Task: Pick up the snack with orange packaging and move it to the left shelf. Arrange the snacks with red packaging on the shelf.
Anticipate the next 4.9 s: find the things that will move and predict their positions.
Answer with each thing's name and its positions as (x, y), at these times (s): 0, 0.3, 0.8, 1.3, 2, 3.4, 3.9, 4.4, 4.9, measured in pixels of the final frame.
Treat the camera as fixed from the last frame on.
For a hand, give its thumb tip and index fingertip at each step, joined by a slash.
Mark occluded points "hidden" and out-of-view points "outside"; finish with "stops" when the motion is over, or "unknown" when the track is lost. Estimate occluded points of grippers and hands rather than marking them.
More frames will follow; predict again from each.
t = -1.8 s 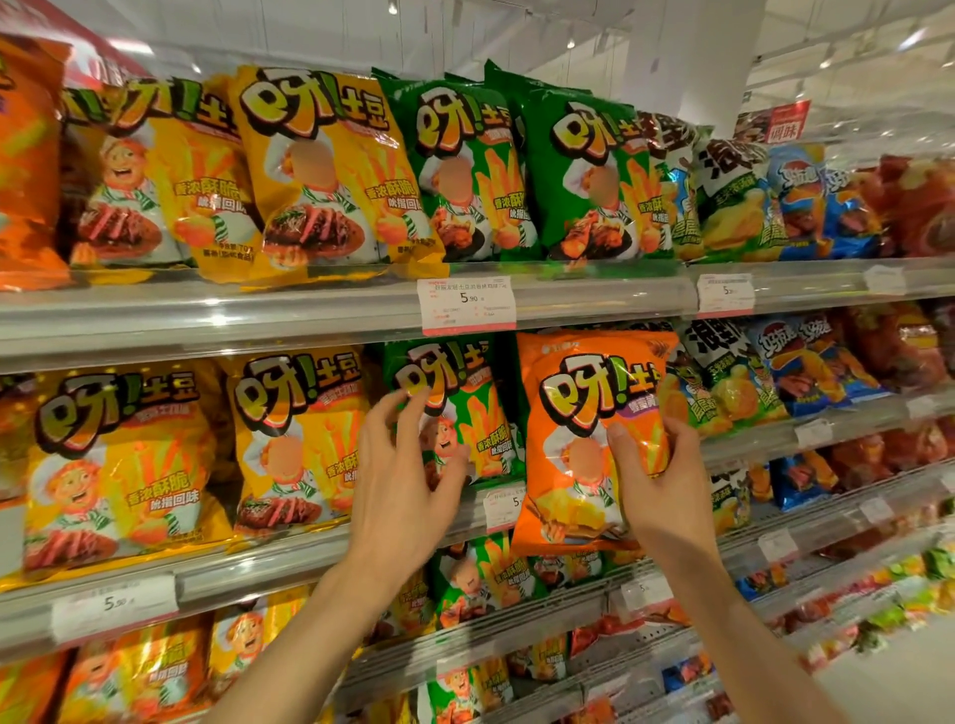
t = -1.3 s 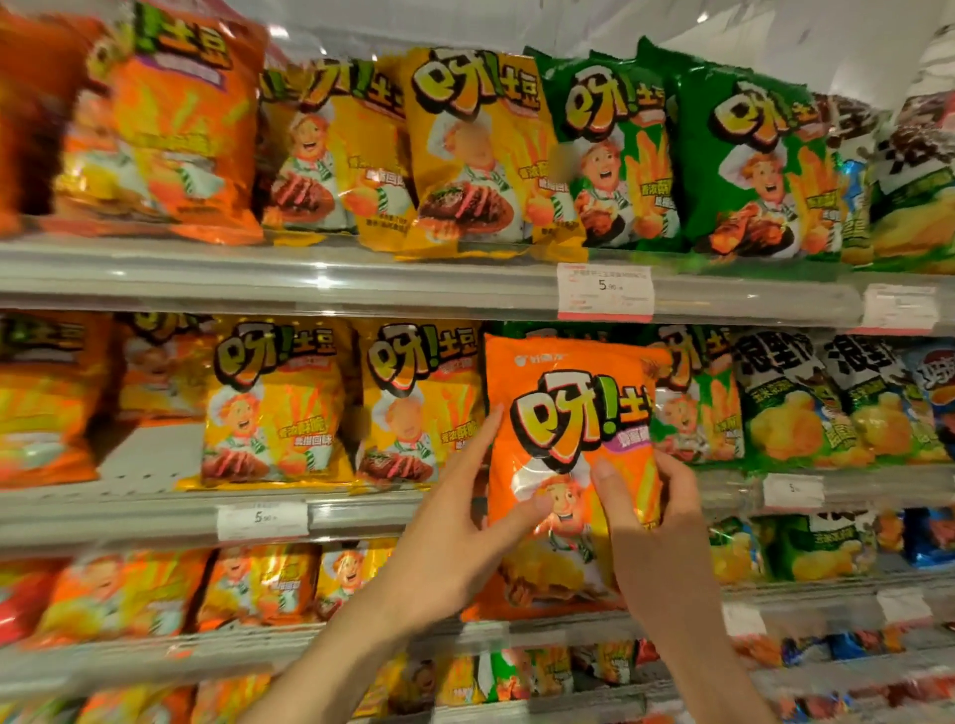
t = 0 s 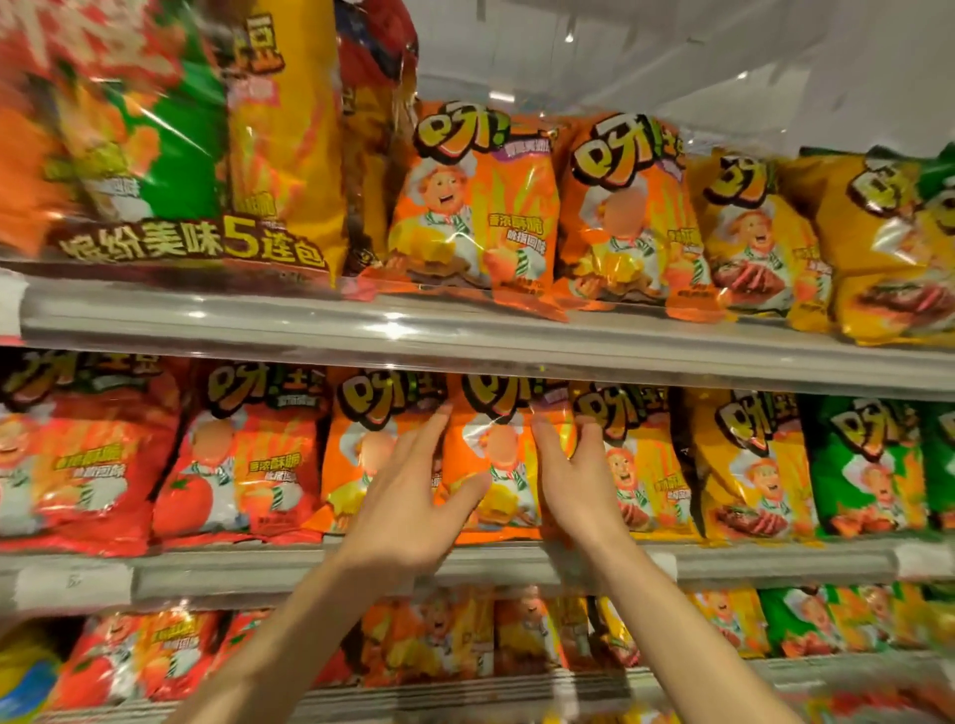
left hand: (486, 468)/(443, 393) (498, 473)/(470, 406) (498, 480)/(471, 408) (437, 471)/(410, 431) (435, 482)/(408, 427) (140, 518)/(86, 455) outside outside outside
right hand: (535, 410)/(558, 414) (543, 416)/(567, 409) (529, 441)/(557, 413) (479, 485)/(520, 408) (472, 492)/(518, 420) (421, 507)/(480, 456) (11, 494)/(130, 428) (9, 524)/(96, 415) (25, 524)/(86, 419)

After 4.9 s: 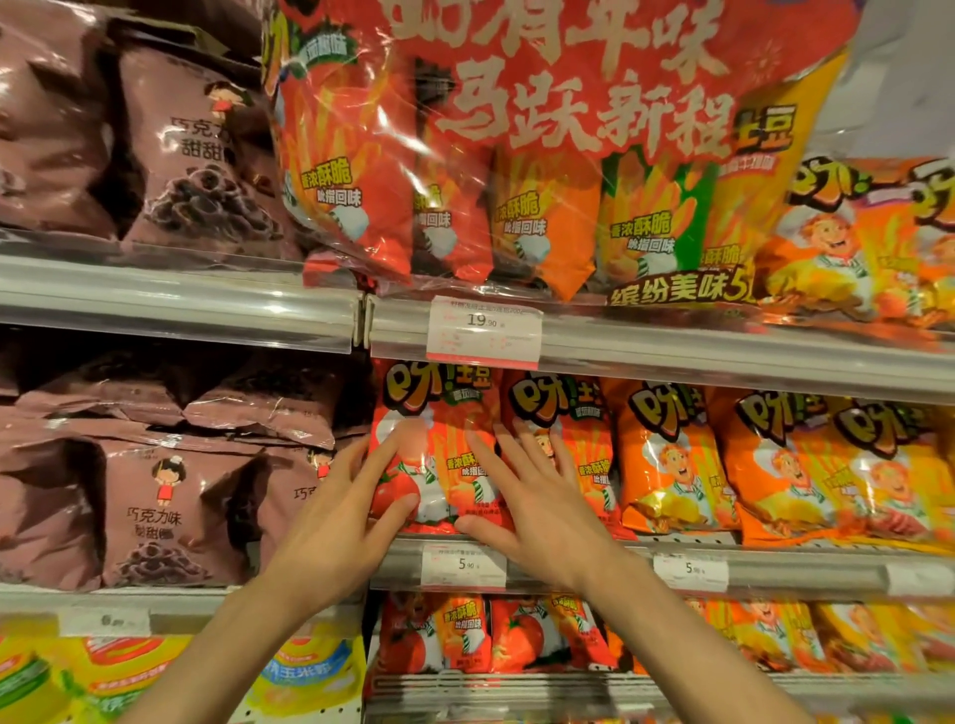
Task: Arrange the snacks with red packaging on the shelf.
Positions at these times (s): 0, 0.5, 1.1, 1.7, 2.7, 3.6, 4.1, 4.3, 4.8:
left hand: (418, 494)/(401, 426) (438, 429)/(431, 388) (442, 437)/(426, 386) (491, 438)/(478, 390) (499, 440)/(475, 398) (708, 512)/(634, 442) (733, 474)/(681, 432) (733, 459)/(685, 417) (729, 467)/(687, 413)
right hand: (456, 515)/(471, 426) (466, 499)/(484, 420) (471, 505)/(495, 424) (535, 470)/(549, 409) (522, 453)/(547, 405) (850, 520)/(880, 479) (879, 481)/(890, 441) (822, 462)/(821, 424) (789, 476)/(795, 436)

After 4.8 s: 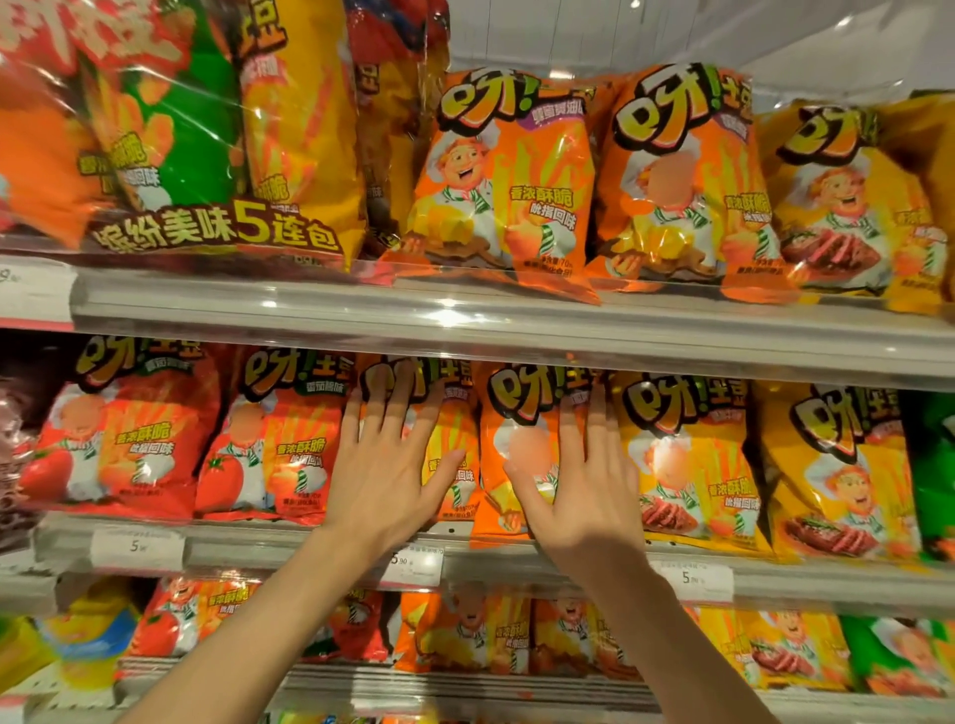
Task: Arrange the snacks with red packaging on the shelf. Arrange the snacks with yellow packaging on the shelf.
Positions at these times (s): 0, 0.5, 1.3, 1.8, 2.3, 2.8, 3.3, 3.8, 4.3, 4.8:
left hand: (457, 447)/(434, 387) (454, 436)/(435, 380) (457, 449)/(434, 380) (459, 469)/(425, 399) (535, 571)/(487, 474) (809, 540)/(749, 450) (765, 480)/(720, 431) (757, 475)/(710, 428) (757, 477)/(715, 426) (711, 488)/(692, 417)
right hand: (513, 458)/(564, 413) (502, 427)/(537, 378) (498, 430)/(542, 374) (524, 455)/(579, 395) (649, 564)/(702, 502) (953, 530)/(949, 471) (841, 481)/(832, 416) (816, 464)/(819, 397) (808, 463)/(812, 401) (760, 522)/(738, 434)

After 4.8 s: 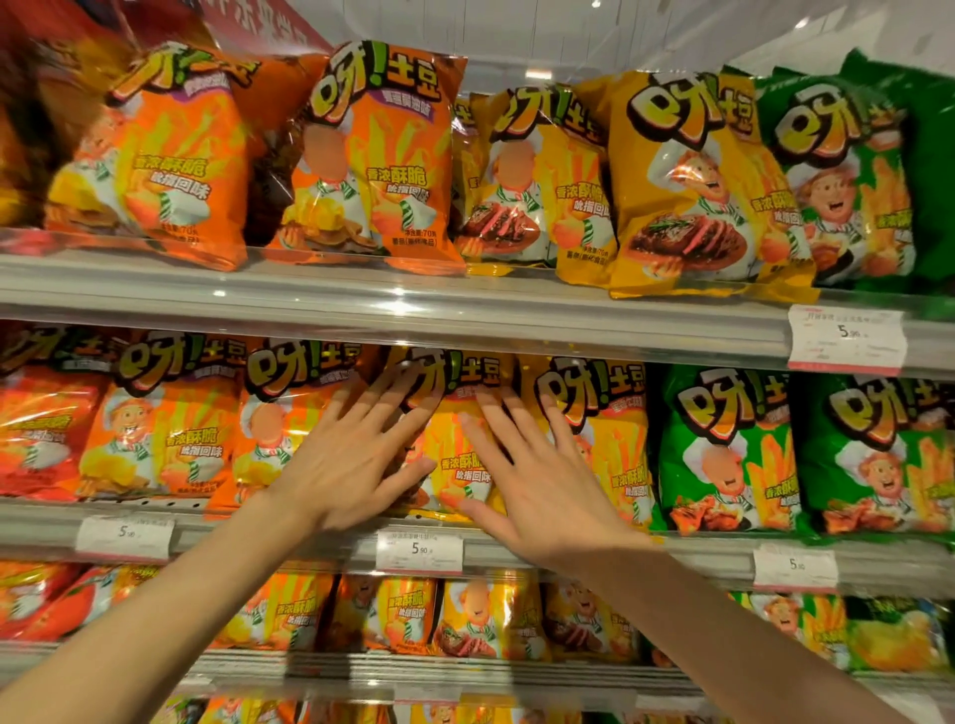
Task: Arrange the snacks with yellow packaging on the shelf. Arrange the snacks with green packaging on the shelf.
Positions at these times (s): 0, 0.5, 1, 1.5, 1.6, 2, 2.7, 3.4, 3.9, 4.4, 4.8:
left hand: (432, 459)/(435, 392) (434, 466)/(432, 395) (479, 464)/(473, 400) (580, 434)/(564, 372) (585, 437)/(573, 359) (582, 463)/(573, 393) (562, 490)/(533, 404) (633, 652)/(561, 545) (909, 604)/(817, 509) (813, 466)/(764, 410) (785, 455)/(768, 387)
right hand: (455, 489)/(467, 407) (457, 496)/(459, 415) (544, 460)/(557, 383) (583, 472)/(623, 399) (581, 474)/(627, 398) (595, 489)/(624, 405) (594, 512)/(637, 442) (711, 632)/(740, 560) outside (901, 463)/(896, 400) (831, 457)/(845, 393)

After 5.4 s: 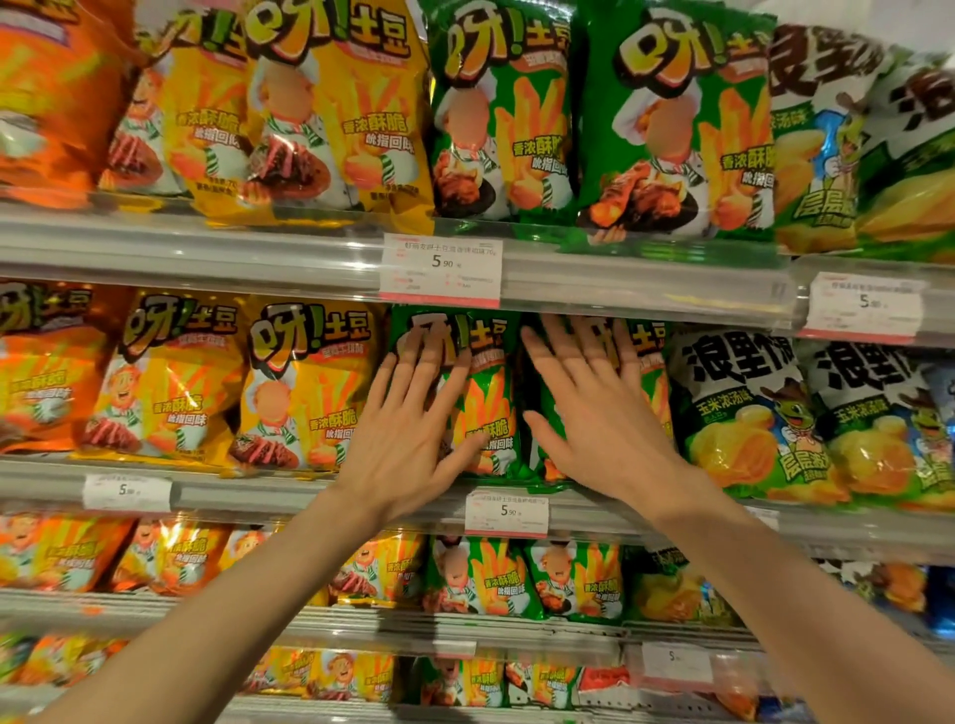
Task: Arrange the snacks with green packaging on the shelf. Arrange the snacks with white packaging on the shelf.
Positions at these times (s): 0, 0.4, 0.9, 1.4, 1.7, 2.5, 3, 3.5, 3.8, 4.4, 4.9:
left hand: (483, 429)/(460, 348) (468, 443)/(446, 349) (440, 451)/(437, 359) (574, 427)/(568, 354) (592, 441)/(589, 346) (508, 411)/(490, 343) (519, 441)/(499, 369) (713, 541)/(670, 448) (888, 523)/(812, 435) (830, 449)/(777, 400) (826, 453)/(780, 390)
right hand: (527, 410)/(533, 327) (533, 436)/(488, 349) (476, 451)/(482, 356) (611, 420)/(628, 345) (615, 429)/(637, 351) (593, 434)/(626, 365) (612, 462)/(646, 426) (807, 536)/(850, 462) outside (921, 446)/(933, 388) (893, 458)/(908, 390)

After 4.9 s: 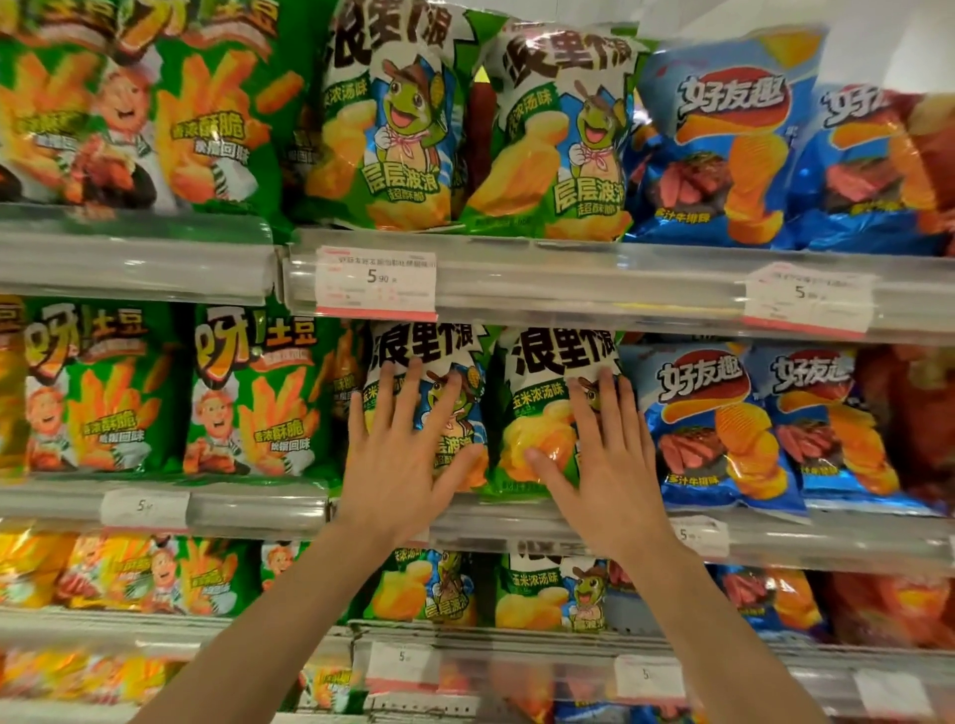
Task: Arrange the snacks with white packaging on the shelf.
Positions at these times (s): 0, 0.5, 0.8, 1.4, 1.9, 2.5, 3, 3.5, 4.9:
left hand: (474, 441)/(451, 377) (450, 431)/(426, 373) (440, 437)/(410, 373) (440, 439)/(412, 372) (436, 449)/(403, 384) (453, 439)/(433, 376) (551, 452)/(544, 390) (560, 443)/(553, 380) (649, 514)/(598, 430)
right hand: (533, 445)/(578, 374) (515, 401)/(544, 354) (441, 357)/(479, 325) (448, 347)/(488, 311) (441, 356)/(462, 320) (496, 391)/(505, 328) (579, 455)/(602, 396) (572, 479)/(607, 399) (686, 507)/(691, 428)

